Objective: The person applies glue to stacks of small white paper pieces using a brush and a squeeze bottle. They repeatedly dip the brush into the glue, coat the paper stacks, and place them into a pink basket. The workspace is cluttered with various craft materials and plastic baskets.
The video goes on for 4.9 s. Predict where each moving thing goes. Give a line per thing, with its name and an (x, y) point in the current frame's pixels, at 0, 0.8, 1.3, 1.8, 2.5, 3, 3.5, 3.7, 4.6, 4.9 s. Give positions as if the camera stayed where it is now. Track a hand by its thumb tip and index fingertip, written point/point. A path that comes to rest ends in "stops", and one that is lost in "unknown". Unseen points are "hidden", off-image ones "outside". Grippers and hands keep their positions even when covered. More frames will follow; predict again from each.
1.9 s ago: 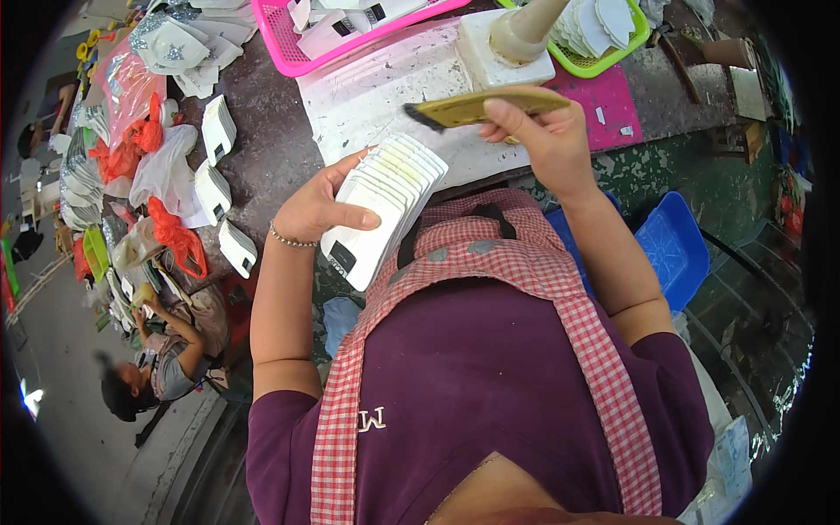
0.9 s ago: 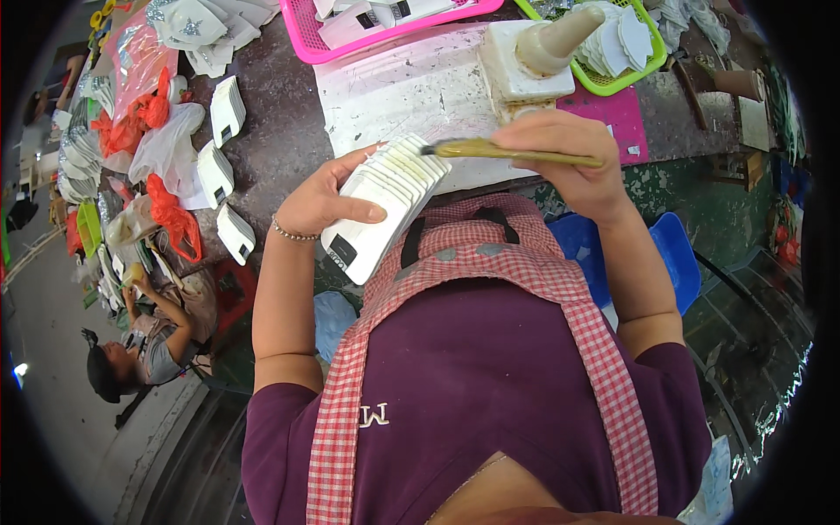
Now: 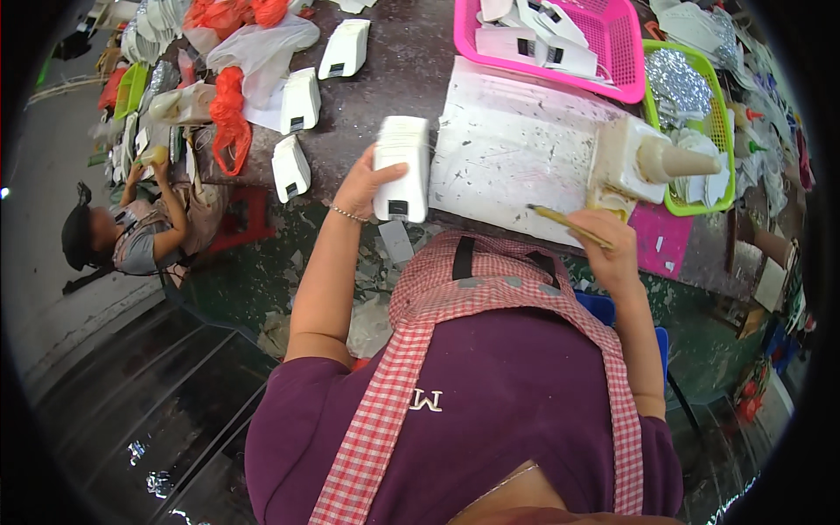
wooden glue brush: (570, 226) (634, 231) stops
stack of white paper pieces with black tabs: (402, 168) (359, 139) hidden hidden (359, 169) stops
stack of white paper pieces with black tabs: (532, 39) (532, 39) (532, 39) (540, 42) outside (578, 74) (559, 70) (544, 102) (525, 133) (519, 116)
left hand: (409, 170)/(400, 143) (361, 144)/(346, 114) (562, 53)/(570, 13) (523, 47)/(534, 18) outside (576, 65)/(550, 32) (555, 25)/(541, 24) (524, 18)/(507, 5) (523, 157)/(498, 121) (493, 142)/(494, 101)
right hand: (576, 232)/(573, 217) (622, 233)/(632, 228) (584, 275)/(595, 265) (581, 250)/(586, 231) (566, 176)/(566, 155) (580, 81)/(569, 69) (558, 65)/(556, 56) (552, 104)/(546, 92) (522, 147)/(513, 138) (529, 148)/(576, 120)

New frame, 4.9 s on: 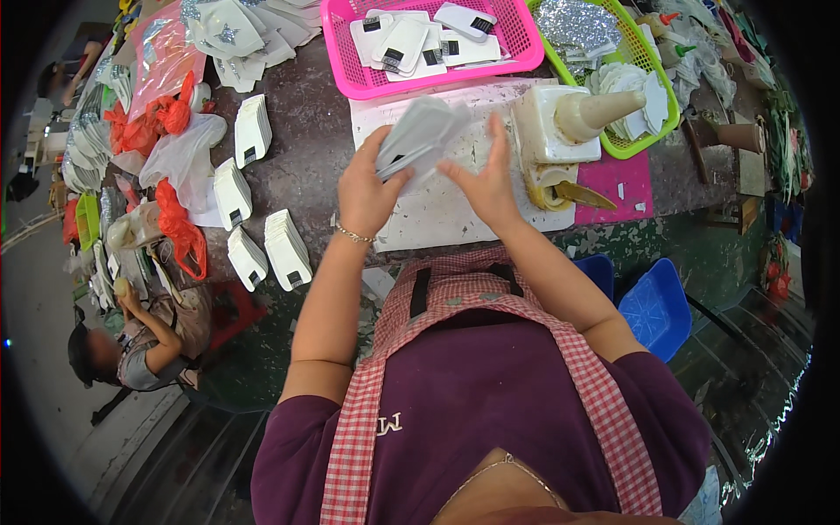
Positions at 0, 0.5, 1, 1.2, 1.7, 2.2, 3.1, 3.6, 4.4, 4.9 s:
stack of white paper pieces with black tabs: (417, 139) (430, 133) (432, 176) (427, 174) (442, 180) (440, 187) (387, 172) (393, 194) (404, 188) (403, 190)
left hand: (407, 172)/(392, 133) (417, 181)/(354, 116) (452, 217)/(387, 141) (449, 217)/(383, 139) (465, 219)/(410, 149) (460, 203)/(425, 162) (371, 186)/(391, 148) (405, 209)/(342, 161) (411, 203)/(378, 178) (396, 195)/(399, 173)
right hand: (441, 165)/(479, 115) (434, 168)/(435, 141) (435, 205)/(433, 149) (430, 201)/(433, 143) (434, 205)/(442, 144) (440, 195)/(438, 161) (412, 205)/(413, 154) (425, 198)/(413, 161) (428, 176)/(423, 151) (432, 163)/(432, 138)

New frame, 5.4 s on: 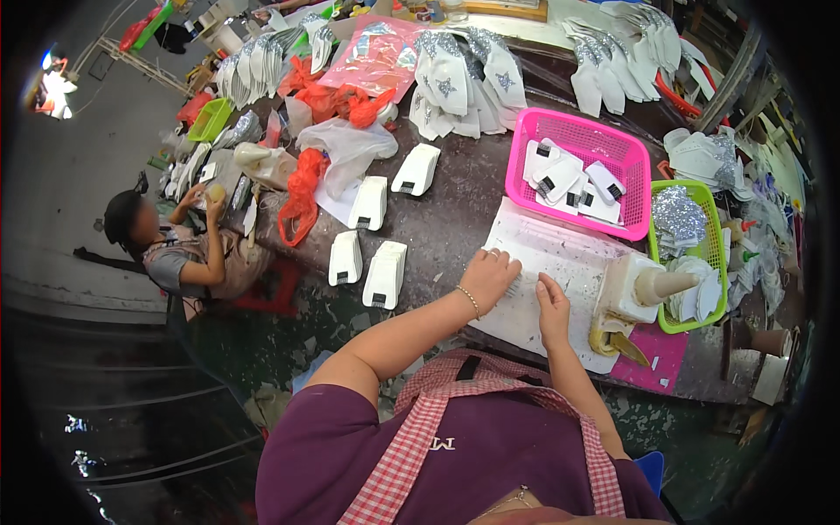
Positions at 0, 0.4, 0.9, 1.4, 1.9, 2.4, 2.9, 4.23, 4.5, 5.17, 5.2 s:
stack of white paper pieces with black tabs: (499, 268) (471, 253) (453, 267) (453, 271) (479, 264) (503, 274) (504, 281) (540, 265) (548, 288) (543, 313) (545, 316)
left hand: (504, 278)/(509, 269) (476, 267)/(462, 237) (454, 274)/(447, 250) (454, 277)/(447, 256) (480, 270)/(473, 249) (504, 278)/(500, 256) (506, 287)/(503, 264) (537, 274)/(538, 246) (539, 299)/(542, 263) (532, 337)/(530, 287) (531, 340)/(532, 291)
right hand: (539, 285)/(540, 274) (591, 273)/(581, 262) (507, 340)/(530, 306) (510, 341)/(536, 311) (511, 376)/(520, 345) (540, 379)/(534, 381) (537, 346)/(572, 322) (609, 354)/(602, 357) (585, 309)/(587, 281) (561, 337)/(567, 323) (563, 339)/(567, 322)

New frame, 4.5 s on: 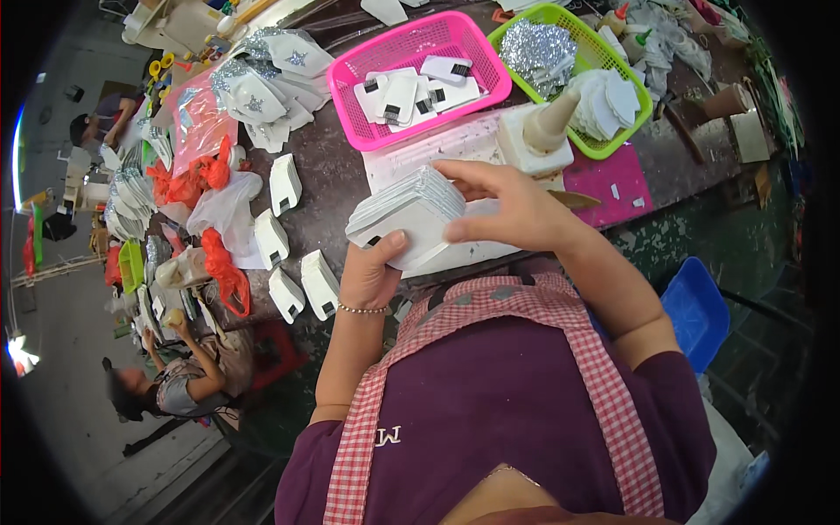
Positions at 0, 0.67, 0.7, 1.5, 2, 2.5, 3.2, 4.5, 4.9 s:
stack of white paper pieces with black tabs: (406, 217) (425, 239) (427, 241) (439, 243) (431, 242) (431, 241) (435, 238) stops
left hand: (402, 234)/(398, 195) (423, 270)/(406, 221) (423, 273)/(410, 224) (426, 273)/(424, 228) (413, 263)/(410, 224) (413, 261)/(410, 226) (418, 258)/(413, 221) stops
right hand: (449, 213)/(440, 183) (456, 250)/(459, 231) (457, 251)/(457, 231) (466, 258)/(458, 218) (459, 253)/(451, 215) (461, 244)/(455, 214) (470, 238)/(456, 212) (473, 234)/(458, 211) (474, 225)/(467, 204)

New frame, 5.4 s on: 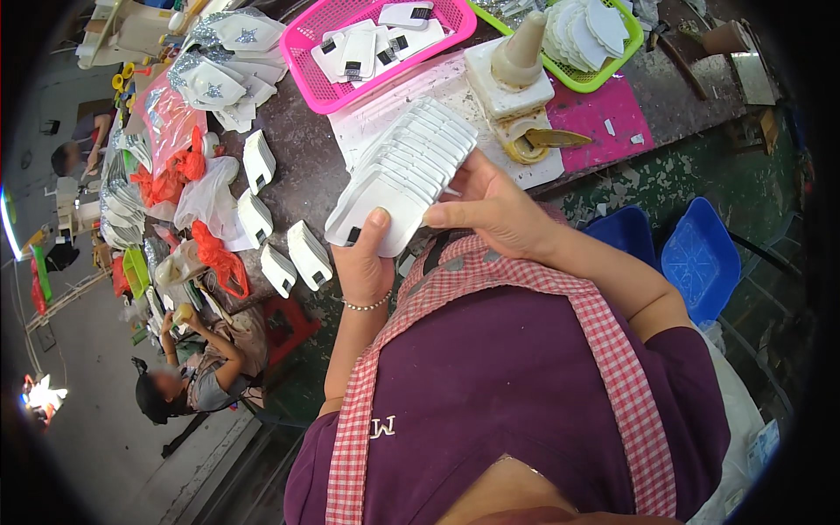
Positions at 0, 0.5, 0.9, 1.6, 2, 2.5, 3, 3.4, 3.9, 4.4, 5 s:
wooden glue brush: (558, 138) (558, 138) (558, 138) (558, 138) (559, 141) (561, 144) (577, 158) (511, 196) (506, 221) (489, 199) (463, 153)
stack of white paper pieces with black tabs: (402, 176) (434, 185) (427, 213) (435, 214) (420, 207) (413, 202) (421, 204) (424, 217) (413, 227) (413, 228) (407, 235)
left hand: (380, 211)/(368, 179) (398, 234)/(350, 168) (438, 249)/(429, 193) (444, 255)/(437, 193) (429, 238)/(423, 181) (420, 221)/(416, 177) (429, 223)/(423, 173) (433, 237)/(436, 183) (421, 249)/(429, 194) (420, 252)/(426, 186) (407, 259)/(415, 187)
right hand: (431, 213)/(421, 143) (441, 218)/(439, 157) (448, 240)/(432, 183) (444, 172)/(442, 178) (514, 144)/(502, 154) (555, 140)/(556, 139) (581, 147)/(576, 149) (519, 204)/(499, 184) (509, 234)/(485, 219) (493, 208)/(476, 196) (468, 147)/(462, 145)

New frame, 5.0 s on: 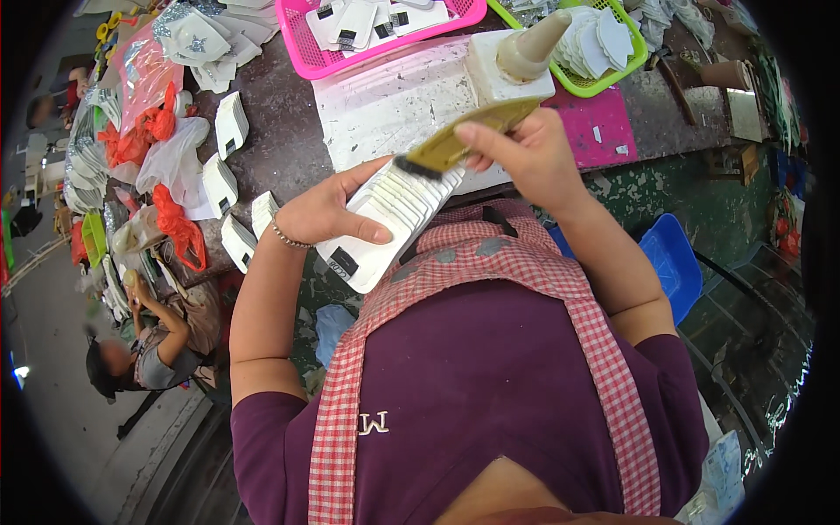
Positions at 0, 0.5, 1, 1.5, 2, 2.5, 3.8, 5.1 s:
wooden glue brush: (466, 135) (484, 172) (460, 191) (455, 166) (475, 170) (479, 145) (437, 216) (563, 145)
stack of white paper pieces with black tabs: (388, 215) (375, 221) (368, 221) (364, 216) (364, 222) (375, 235) (373, 220) (275, 104)
left hand: (388, 241)/(400, 165) (361, 252)/(386, 176) (369, 244)/(388, 170) (356, 241)/(377, 171) (339, 252)/(373, 179) (354, 266)/(391, 193) (377, 236)/(384, 172) (278, 103)/(250, 96)
right hand: (474, 129)/(466, 126) (494, 182)/(479, 167) (475, 204)/(452, 190) (472, 181)/(455, 166) (488, 183)/(474, 166) (483, 143)/(472, 137) (459, 221)/(432, 207) (567, 141)/(562, 143)

